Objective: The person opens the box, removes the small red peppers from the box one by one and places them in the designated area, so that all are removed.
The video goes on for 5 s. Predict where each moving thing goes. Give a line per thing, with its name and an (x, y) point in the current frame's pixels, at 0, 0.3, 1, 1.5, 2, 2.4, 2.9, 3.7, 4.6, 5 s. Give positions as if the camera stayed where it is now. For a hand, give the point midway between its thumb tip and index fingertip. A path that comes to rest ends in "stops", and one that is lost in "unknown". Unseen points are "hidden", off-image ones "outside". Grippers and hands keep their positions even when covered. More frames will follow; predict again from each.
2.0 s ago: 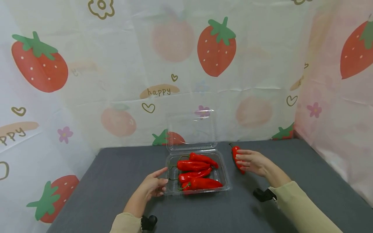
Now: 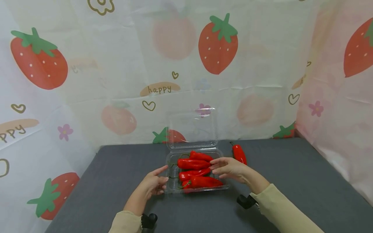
red pepper: (204, 182) (204, 182) (204, 182) (204, 182) (204, 182) (205, 178) (207, 172) (218, 166) (227, 159) (233, 157)
right hand: (207, 163) (204, 168) (202, 174) (201, 177) (199, 177) (200, 175) (203, 168) (211, 156) (221, 150) (227, 148)

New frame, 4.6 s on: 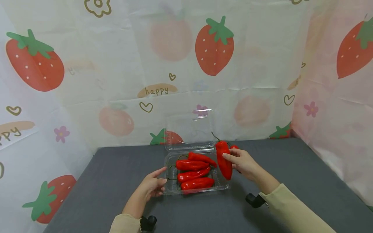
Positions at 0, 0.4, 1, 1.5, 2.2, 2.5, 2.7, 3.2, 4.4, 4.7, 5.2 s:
red pepper: (224, 159) (231, 157) (243, 155) (250, 156) (255, 156) stops
right hand: (218, 150) (224, 148) (236, 146) (243, 148) (249, 148) (250, 149) (249, 149) (248, 148) (248, 149) (250, 149) (256, 150)

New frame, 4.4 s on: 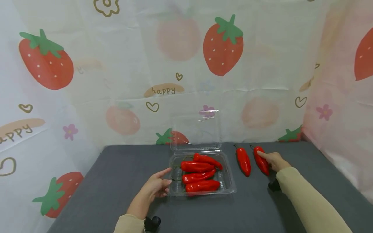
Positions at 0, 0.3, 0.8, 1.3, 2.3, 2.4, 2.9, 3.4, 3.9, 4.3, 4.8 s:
right hand: (256, 152) (258, 152) (264, 153) (267, 154) (250, 149) (249, 149) (237, 149) (227, 151) (214, 151) (207, 150) (202, 152)

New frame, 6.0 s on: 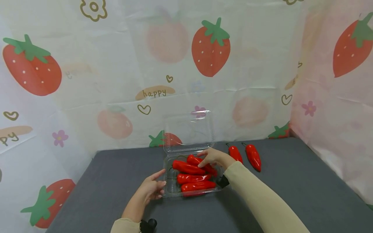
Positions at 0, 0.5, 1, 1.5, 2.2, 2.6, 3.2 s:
red pepper: (202, 164) (202, 164) (205, 156) (211, 154) (227, 154) (233, 153) (242, 149)
right hand: (195, 158) (196, 158) (198, 151) (204, 148) (218, 144) (225, 143) (233, 141)

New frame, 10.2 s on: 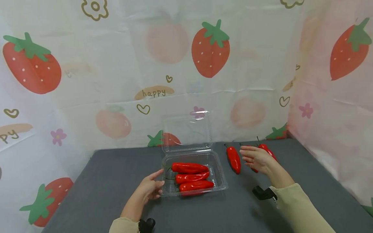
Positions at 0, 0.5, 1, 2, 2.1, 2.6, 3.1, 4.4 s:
red pepper: (189, 168) (189, 168) (189, 168) (189, 168) (189, 168) (189, 168) (188, 168) (202, 158)
right hand: (235, 147) (226, 149) (218, 151) (196, 162) (194, 163) (190, 163) (188, 165) (199, 157)

